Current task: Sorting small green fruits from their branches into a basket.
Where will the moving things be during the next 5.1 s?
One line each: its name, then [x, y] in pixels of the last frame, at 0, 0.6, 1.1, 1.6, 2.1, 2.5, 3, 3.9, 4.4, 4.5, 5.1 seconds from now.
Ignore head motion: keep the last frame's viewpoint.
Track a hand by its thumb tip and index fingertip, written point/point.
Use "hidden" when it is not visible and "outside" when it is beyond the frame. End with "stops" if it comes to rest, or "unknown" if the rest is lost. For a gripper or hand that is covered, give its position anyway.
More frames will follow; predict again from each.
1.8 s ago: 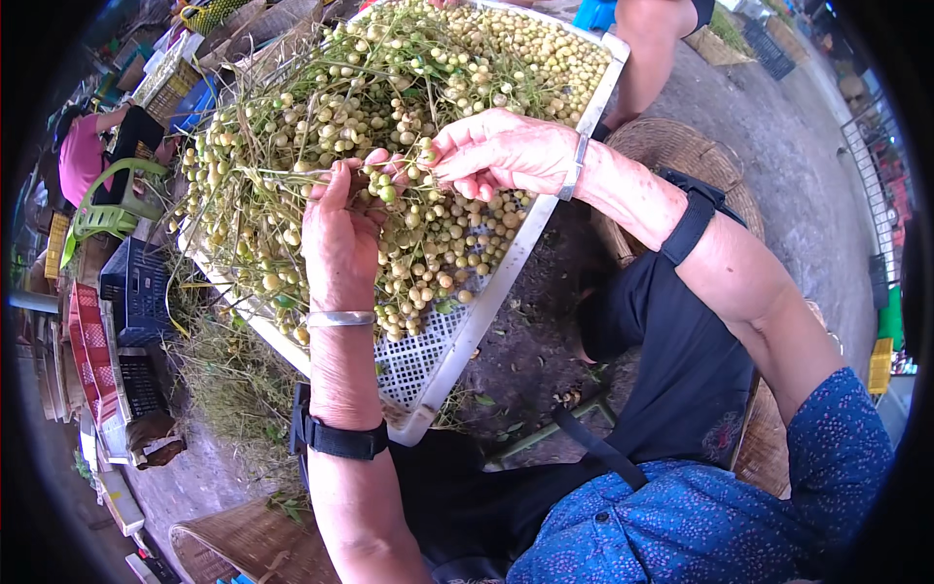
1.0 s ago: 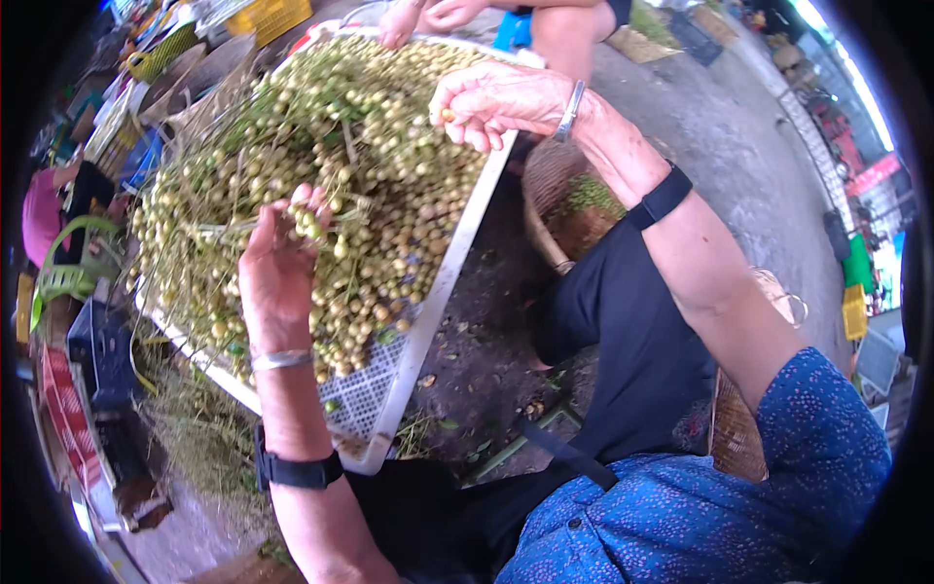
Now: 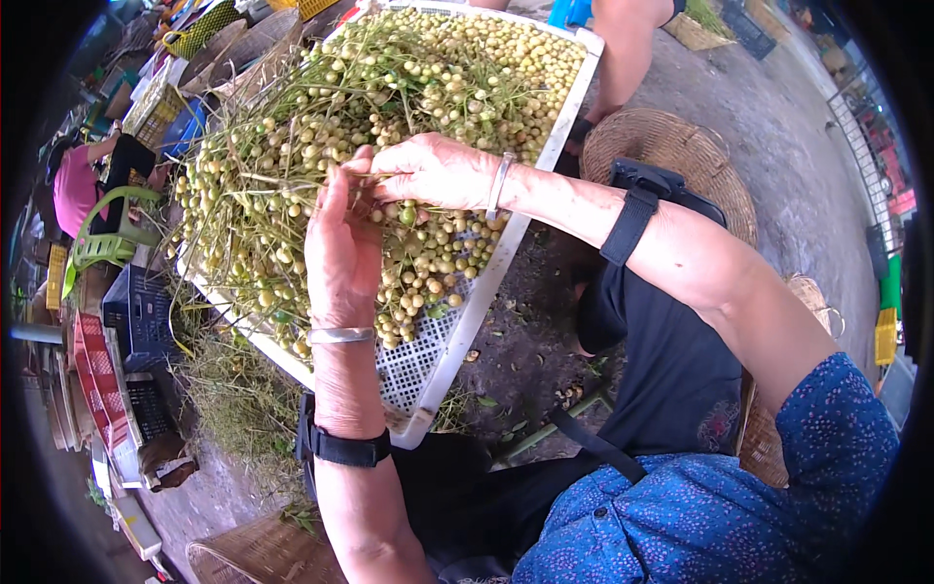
bunch of thin fruit branches: [333, 182] [325, 189] [312, 209] [312, 201] [318, 198] [317, 195] [330, 198] [315, 201] [319, 205] [327, 206] [330, 205]
left hand: [325, 171]/[359, 162] [324, 170]/[352, 164] [355, 194]/[361, 192] [356, 198]/[356, 190] [362, 197]/[358, 190] [355, 191]/[357, 188] [366, 182]/[367, 187] [327, 184]/[329, 185] [346, 190]/[342, 183] [355, 197]/[350, 185] [370, 191]/[357, 179]
right hand: [376, 190]/[361, 179] [369, 221]/[385, 217] [382, 220]/[391, 214] [387, 220]/[370, 201] [372, 222]/[376, 205] [366, 213]/[371, 216] [387, 216]/[370, 201] [384, 189]/[372, 189] [397, 148]/[383, 161] [370, 179]/[368, 188] [374, 183]/[376, 184]

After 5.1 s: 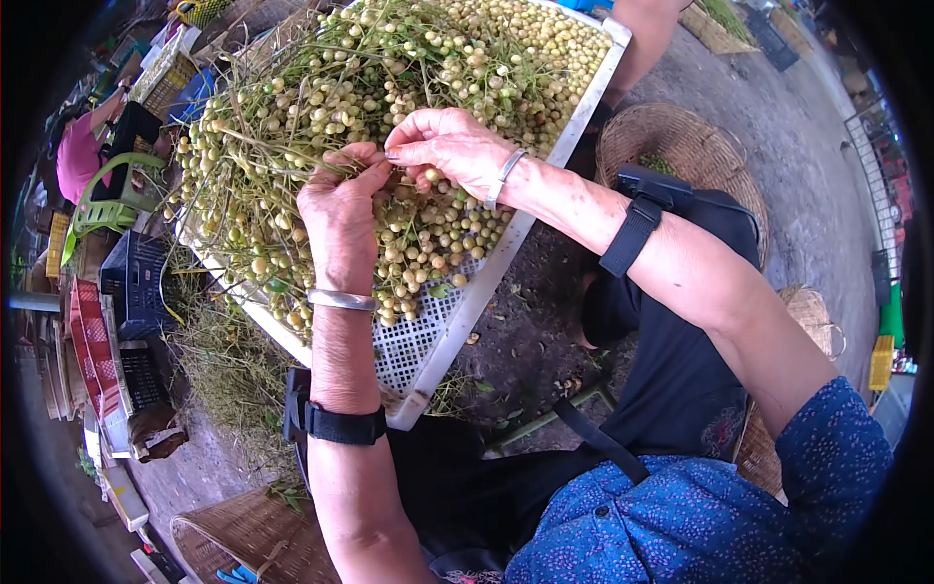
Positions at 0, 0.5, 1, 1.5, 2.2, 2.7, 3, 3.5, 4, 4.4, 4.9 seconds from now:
bunch of thin fruit branches: [341, 169] [348, 162] [342, 165] [325, 162] [336, 163] [335, 165] [322, 165] [330, 158] [332, 157] [332, 157] [346, 156]
left hand: [385, 158]/[372, 144] [394, 159]/[383, 143] [374, 152]/[359, 142] [357, 155]/[356, 147] [356, 152]/[354, 145] [355, 153]/[352, 144] [340, 150]/[339, 144] [352, 140]/[357, 131] [354, 145]/[358, 135] [347, 144]/[348, 137] [360, 141]/[367, 130]
right hand: [390, 150]/[391, 151] [402, 150]/[399, 151] [395, 187]/[392, 174] [401, 150]/[418, 170] [401, 170]/[398, 193] [415, 185]/[408, 198] [417, 172]/[405, 190] [393, 159]/[394, 199] [389, 158]/[386, 181] [402, 171]/[397, 187] [373, 179]/[383, 204]

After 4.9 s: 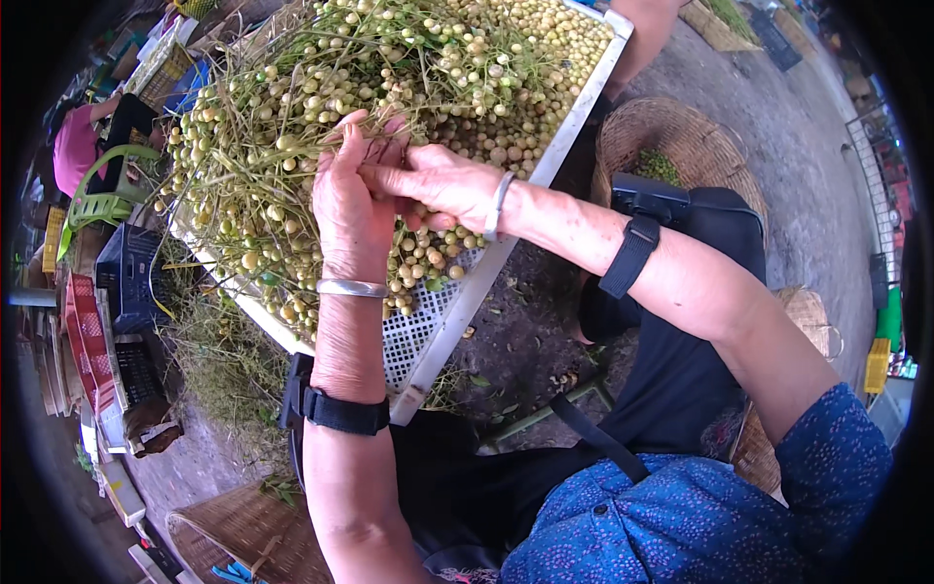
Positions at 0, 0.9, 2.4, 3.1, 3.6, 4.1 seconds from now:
bunch of thin fruit branches: [339, 145] [325, 134] [315, 130] [321, 134] [334, 135] [346, 136]
left hand: [353, 130]/[361, 118] [320, 123]/[339, 102] [298, 123]/[315, 107] [312, 127]/[331, 117] [346, 118]/[359, 112] [365, 121]/[374, 116]
right hand: [366, 168]/[376, 195] [405, 153]/[386, 158] [429, 120]/[414, 128] [381, 183]/[396, 207] [375, 180]/[390, 201] [385, 183]/[377, 193]

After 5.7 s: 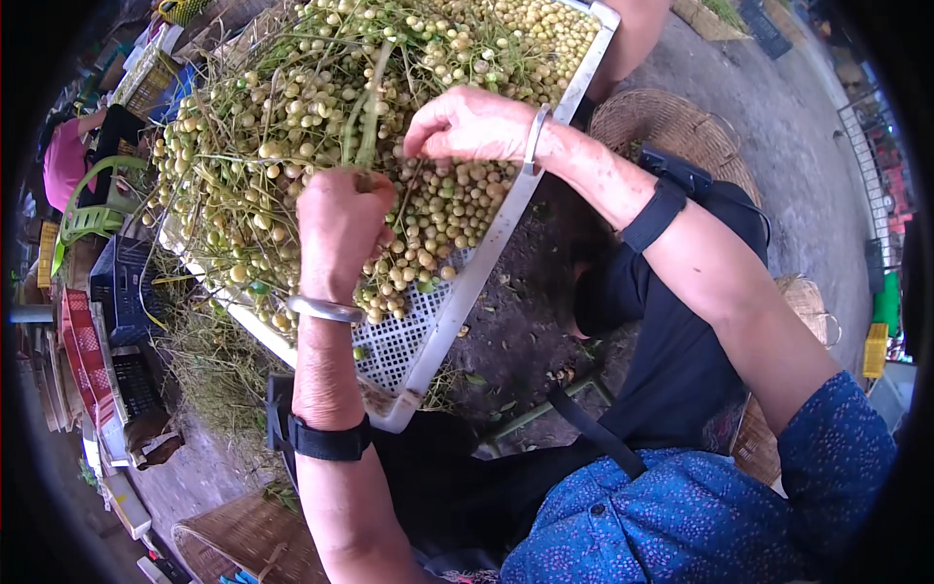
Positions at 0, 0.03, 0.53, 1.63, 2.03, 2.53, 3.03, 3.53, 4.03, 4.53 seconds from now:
bunch of thin fruit branches: [362, 146] [373, 146] [330, 154] [307, 139] [241, 162] [302, 161] [319, 167] [338, 163] [342, 164] [317, 161]
left hand: [384, 185]/[380, 194] [392, 186]/[388, 201] [360, 193]/[355, 201] [357, 152]/[359, 164] [273, 138]/[288, 133] [315, 134]/[335, 133] [350, 152]/[362, 148] [373, 151]/[381, 147] [366, 155]/[379, 152] [360, 141]/[371, 140]
right hand: [434, 156]/[417, 157] [438, 151]/[423, 153] [445, 219]/[416, 224] [383, 195]/[401, 205] [408, 240]/[381, 219] [404, 98]/[384, 152] [386, 100]/[372, 119] [404, 108]/[386, 130] [395, 139]/[390, 140] [398, 134]/[392, 166]

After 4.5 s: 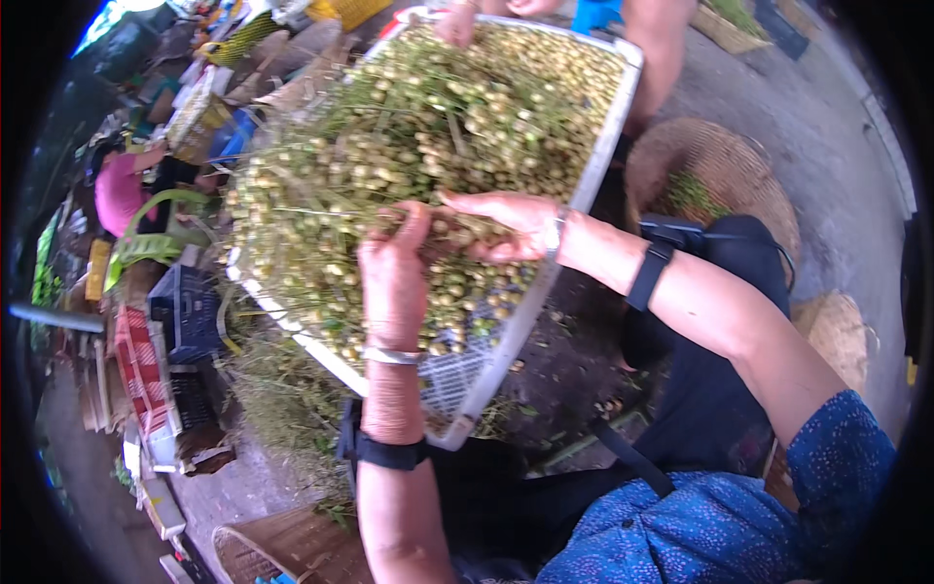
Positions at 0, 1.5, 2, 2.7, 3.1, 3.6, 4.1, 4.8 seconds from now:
bunch of thin fruit branches: [382, 222] [392, 234] [390, 239] [380, 237] [401, 233] [399, 236] [386, 239] [367, 226]
left hand: [418, 206]/[428, 204] [444, 237]/[434, 240] [436, 237]/[437, 237] [385, 218]/[404, 206] [410, 219]/[435, 209] [410, 215]/[431, 207] [387, 219]/[414, 207] [377, 199]/[403, 179]
right hand: [450, 197]/[447, 224] [457, 200]/[463, 218] [448, 209]/[451, 211] [429, 235]/[410, 223] [436, 243]/[433, 243] [450, 236]/[448, 241] [438, 228]/[438, 228] [443, 246]/[466, 252]

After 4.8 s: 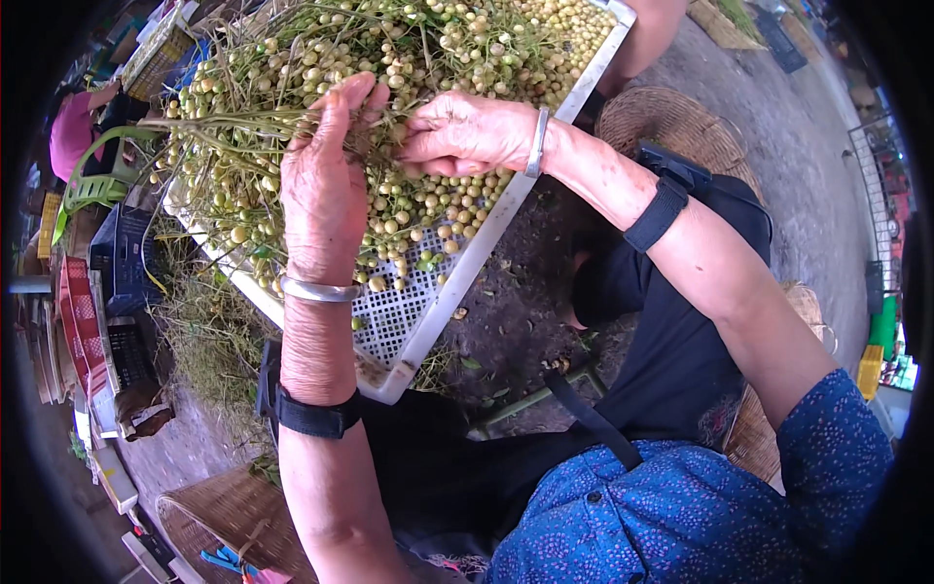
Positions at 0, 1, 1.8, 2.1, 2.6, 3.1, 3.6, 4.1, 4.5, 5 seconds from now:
bunch of thin fruit branches: [314, 126] [251, 157] [216, 290] [255, 267] [275, 230] [217, 240] [241, 217] [296, 203] [293, 190] [289, 181]
green sprig with yellow-green fruits: hidden hidden [396, 193] [403, 144] [367, 247] [376, 244] [385, 235] [396, 207] [399, 199] [393, 191]
left hand: [330, 92]/[364, 77] [292, 120]/[331, 102] [248, 279]/[258, 267] [294, 255]/[307, 241] [330, 215]/[335, 212] [246, 221]/[277, 229] [267, 187]/[297, 188] [323, 178]/[340, 177] [321, 166]/[335, 165] [308, 160]/[322, 158]
right hand: [398, 156]/[424, 167] [409, 160]/[423, 170] [420, 157]/[419, 152] [426, 103]/[419, 106] [371, 221]/[366, 219] [340, 203]/[334, 206] [357, 163]/[351, 217] [377, 133]/[375, 167] [378, 120]/[358, 170] [408, 186]/[395, 179]

